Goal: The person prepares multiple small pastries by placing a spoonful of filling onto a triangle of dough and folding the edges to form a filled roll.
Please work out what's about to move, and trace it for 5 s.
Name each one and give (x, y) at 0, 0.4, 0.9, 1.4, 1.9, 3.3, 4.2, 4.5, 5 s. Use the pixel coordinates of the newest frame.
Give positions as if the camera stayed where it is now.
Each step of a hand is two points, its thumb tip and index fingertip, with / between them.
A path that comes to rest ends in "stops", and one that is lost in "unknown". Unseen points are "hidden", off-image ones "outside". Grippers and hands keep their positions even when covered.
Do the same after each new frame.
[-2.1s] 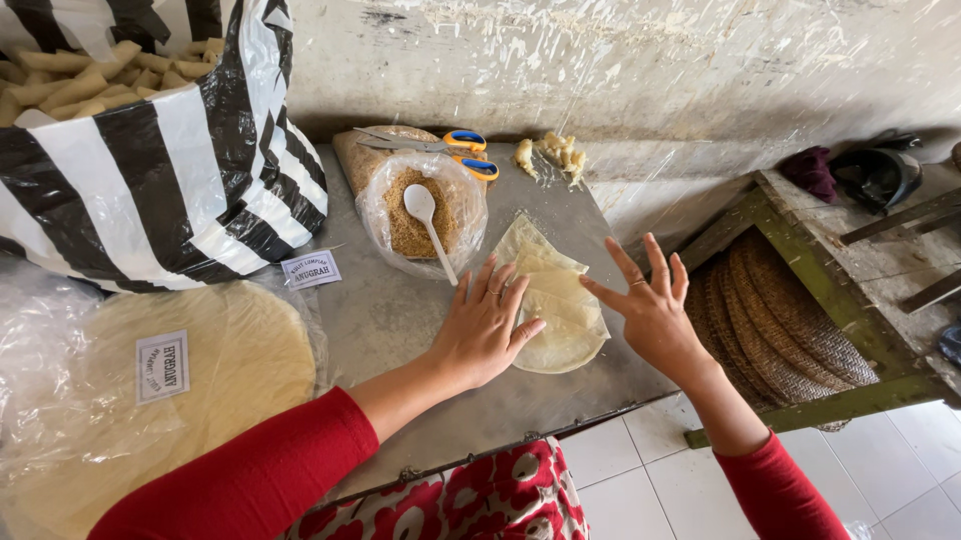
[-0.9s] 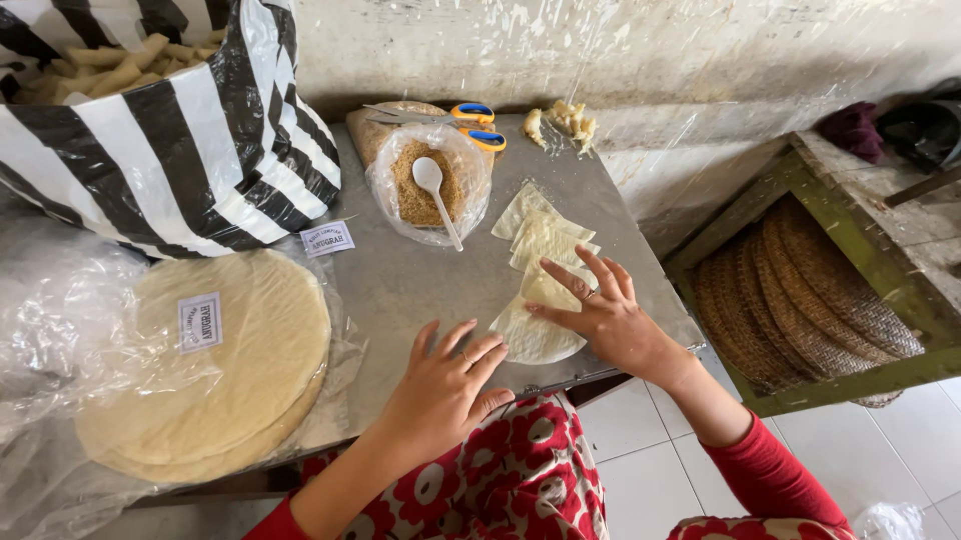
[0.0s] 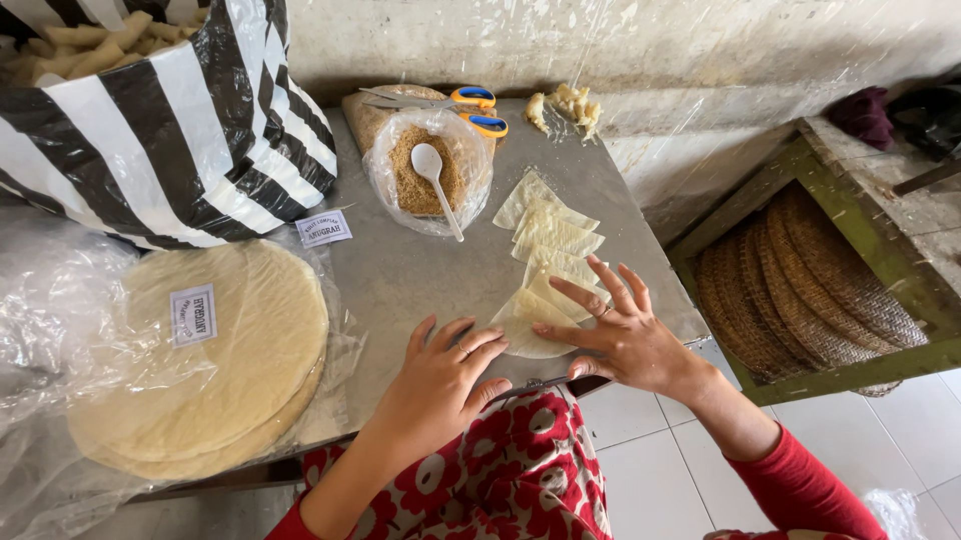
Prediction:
white plastic spoon: (437, 185) (437, 185) (437, 185) (437, 185) (437, 185) (460, 152) (479, 164) (467, 169) (470, 161)
thin dough triangle: (529, 327) (537, 331) (535, 326) (514, 338) (484, 373) (496, 359) (455, 276) (447, 279) (447, 282)
left hand: (505, 387)/(499, 346) (505, 390)/(498, 346) (501, 387)/(498, 342) (484, 377)/(476, 352) (443, 352)/(413, 348) (476, 341)/(449, 303) (417, 273)/(389, 249) (407, 287)/(384, 265) (404, 297)/(383, 301)
right hand: (570, 378)/(540, 338) (654, 368)/(613, 324) (594, 358)/(550, 337) (604, 356)/(587, 325) (484, 247)/(457, 236) (526, 128)/(524, 120) (532, 129)/(523, 140) (524, 131)/(513, 144) (545, 126)/(526, 133)

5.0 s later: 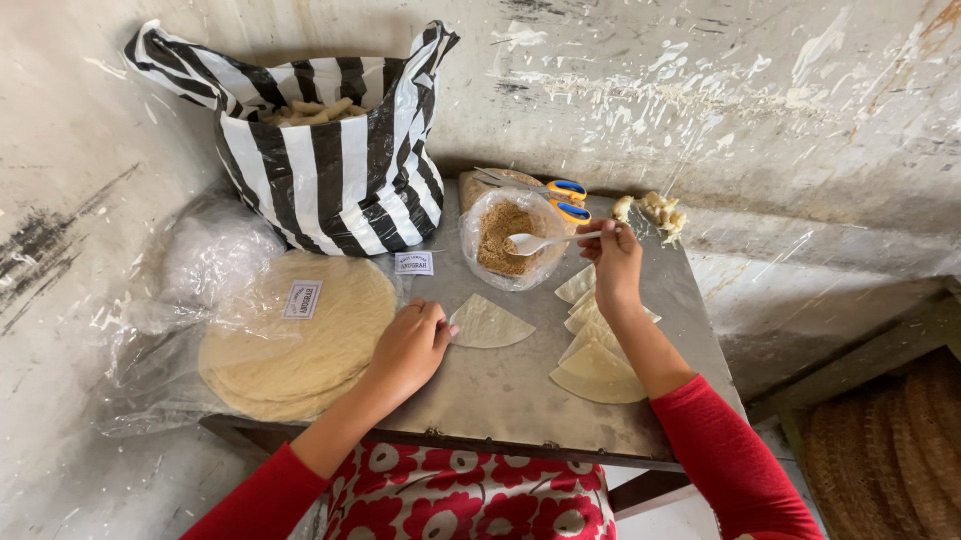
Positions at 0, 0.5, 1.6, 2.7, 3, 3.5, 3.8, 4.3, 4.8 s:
white plastic spoon: (547, 241) (523, 296) (517, 250) (509, 263) stops
thin dough triangle: (490, 324) (490, 324) (482, 320) (480, 320) (475, 317) stops
left hand: (453, 328)/(437, 326) (457, 333)/(440, 325) (453, 338)/(447, 313) (453, 343)/(457, 317) (451, 343)/(459, 316) (451, 342)/(457, 315) (449, 343)/(455, 316) (449, 344)/(453, 318) (457, 346)/(458, 337)
right hand: (610, 222)/(593, 225) (582, 254)/(564, 259) (535, 281)/(517, 251) (510, 321)/(511, 297) (495, 329)/(491, 287) (490, 332)/(489, 281) (501, 330)/(496, 277) (486, 341)/(473, 292) (491, 340)/(463, 295)

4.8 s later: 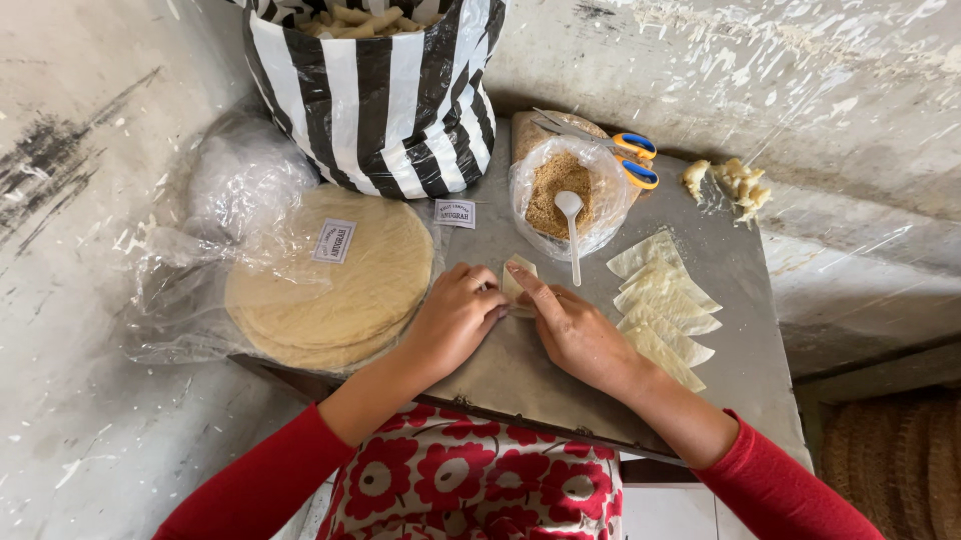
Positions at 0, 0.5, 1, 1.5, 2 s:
left hand: (499, 315)/(502, 306) (491, 308)/(489, 311) (485, 312)/(488, 304) (507, 297)/(495, 296) (509, 297)/(496, 288)
right hand: (540, 316)/(516, 263) (530, 323)/(521, 268) (538, 338)/(522, 257) (526, 309)/(518, 256) (525, 298)/(528, 251)

